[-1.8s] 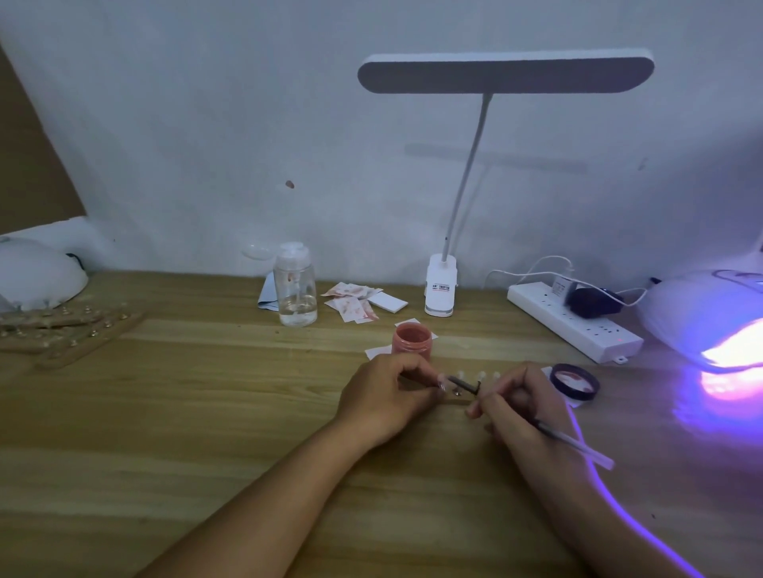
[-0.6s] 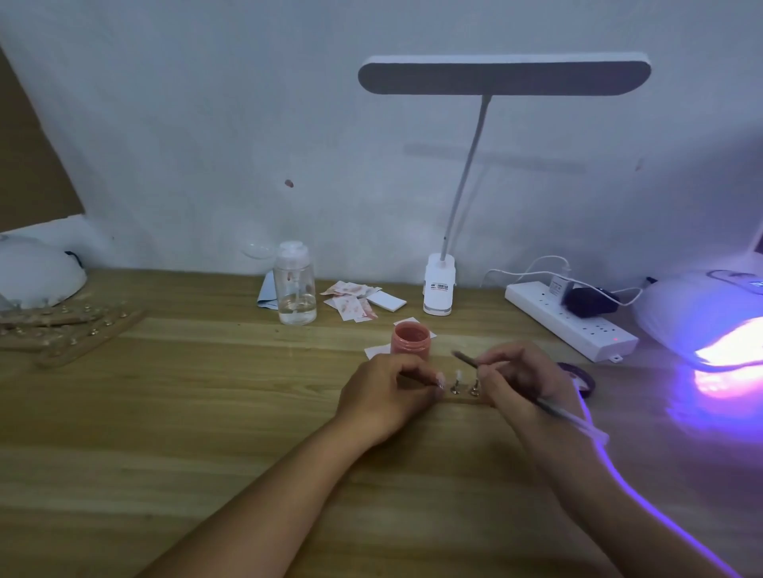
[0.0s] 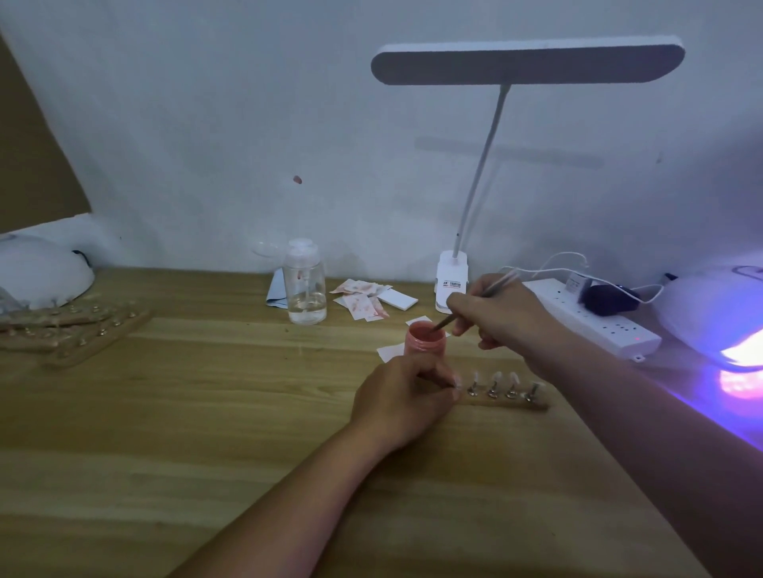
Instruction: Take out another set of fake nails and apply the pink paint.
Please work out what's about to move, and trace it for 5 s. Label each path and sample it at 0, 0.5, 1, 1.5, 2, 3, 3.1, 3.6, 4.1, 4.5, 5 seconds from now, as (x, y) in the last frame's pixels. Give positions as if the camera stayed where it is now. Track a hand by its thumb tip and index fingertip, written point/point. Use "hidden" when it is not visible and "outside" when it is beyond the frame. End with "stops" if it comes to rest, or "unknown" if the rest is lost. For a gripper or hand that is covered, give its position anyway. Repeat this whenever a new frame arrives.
thin nail art brush: (477, 300) (511, 329) (560, 412) (561, 418) (551, 421) (559, 409) (557, 411) (543, 353) (467, 315) (577, 408) (559, 413)
right hand: (451, 300)/(456, 311) (497, 314)/(487, 316) (499, 382)/(509, 399) (498, 396)/(509, 399) (490, 400)/(502, 398) (503, 376)/(515, 399) (503, 376)/(516, 400) (501, 341)/(493, 338) (446, 313)/(454, 326) (513, 383)/(521, 396) (503, 391)/(517, 404)

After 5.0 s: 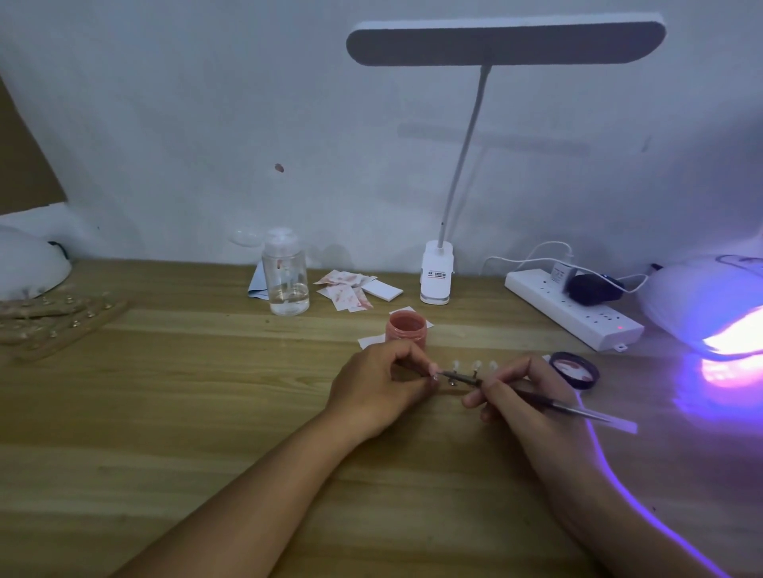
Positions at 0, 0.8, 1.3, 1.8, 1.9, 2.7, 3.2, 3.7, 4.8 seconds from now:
right hand: (481, 379)/(494, 392) (480, 395)/(489, 392) (496, 362)/(505, 387) (487, 367)/(498, 387) (485, 368)/(497, 388) (469, 385)/(483, 389) (470, 385)/(484, 389) (486, 374)/(500, 388) (480, 369)/(489, 383)

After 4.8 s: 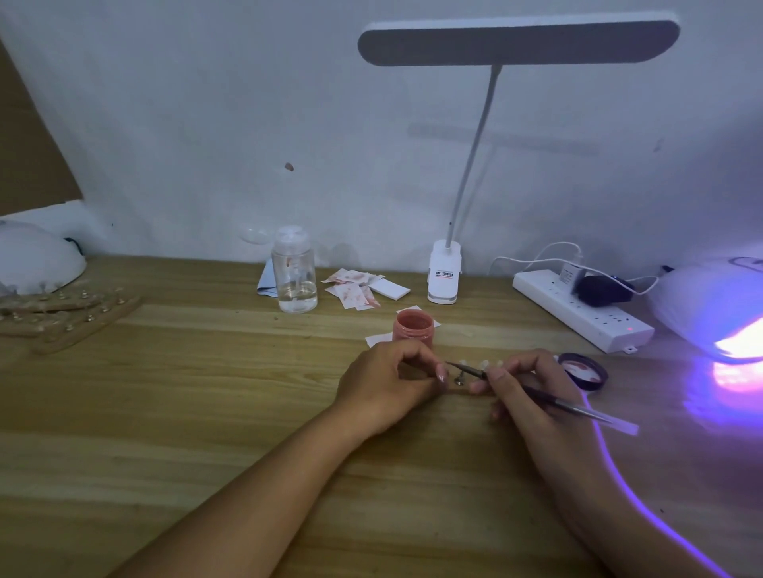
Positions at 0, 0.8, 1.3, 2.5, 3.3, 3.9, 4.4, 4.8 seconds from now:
thin nail art brush: (542, 397) (538, 406) (556, 402) (543, 397) (539, 402) (540, 410) stops
right hand: (487, 367)/(496, 382) (475, 387)/(488, 386) (495, 376)/(511, 389) (491, 367)/(501, 383) (480, 379)/(490, 385) (476, 393)/(488, 388) (482, 398)/(494, 389) (486, 384)/(496, 375)

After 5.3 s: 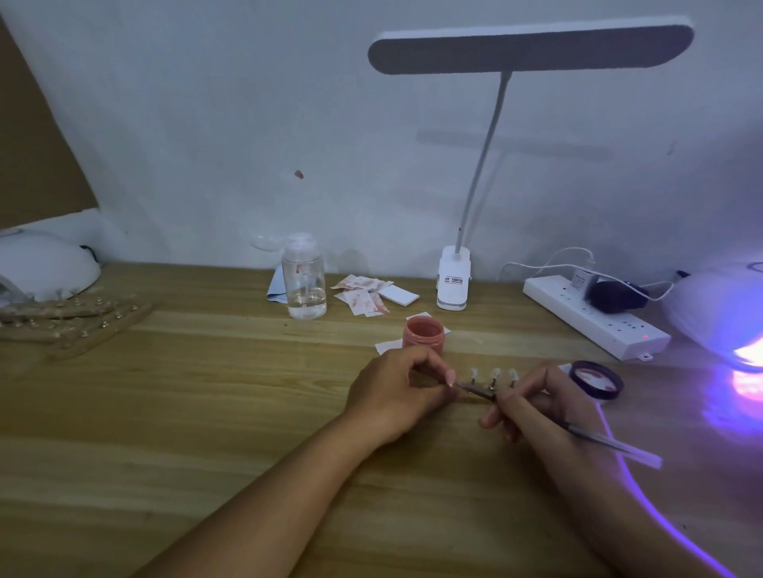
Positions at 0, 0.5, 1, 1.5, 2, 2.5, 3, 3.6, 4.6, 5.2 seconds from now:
thin nail art brush: (557, 423) (557, 424) (561, 423) (533, 318) (467, 306) (568, 414) (548, 419) (543, 424) (555, 425) (554, 423)
right hand: (496, 392)/(508, 404) (496, 393)/(508, 405) (500, 392)/(512, 403) (501, 313)/(499, 312) (450, 306)/(451, 315) (509, 384)/(517, 390) (488, 402)/(498, 397) (481, 407)/(490, 393) (490, 411)/(500, 402) (493, 407)/(504, 401)

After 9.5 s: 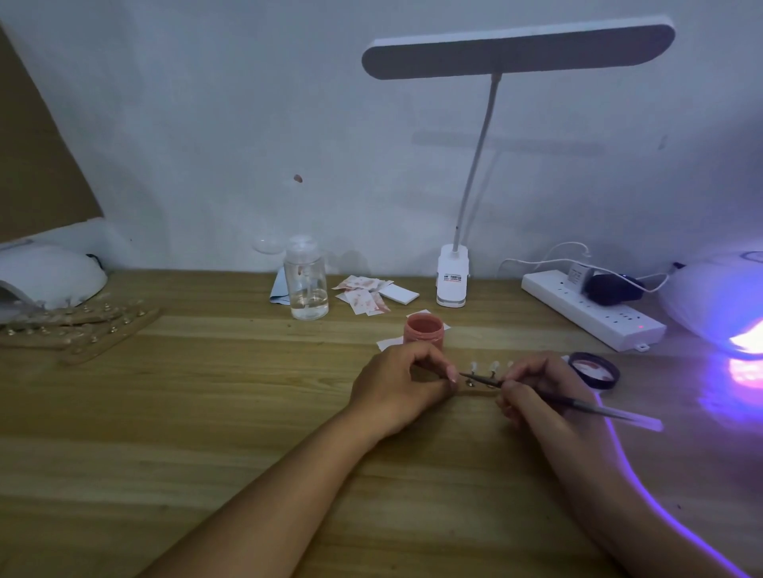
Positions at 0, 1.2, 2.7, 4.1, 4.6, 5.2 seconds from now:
thin nail art brush: (560, 400) (546, 397) (561, 405) (554, 394) (559, 396) (529, 401)
left hand: (456, 382)/(457, 378) (459, 383)/(458, 380) (459, 379)/(458, 375) (461, 384)/(458, 379) (460, 383)/(457, 377) (461, 388)/(458, 359)
right hand: (502, 387)/(505, 386) (492, 382)/(496, 377) (497, 389)/(506, 381) (498, 378)/(503, 382) (506, 377)/(509, 376) (485, 407)/(497, 369)

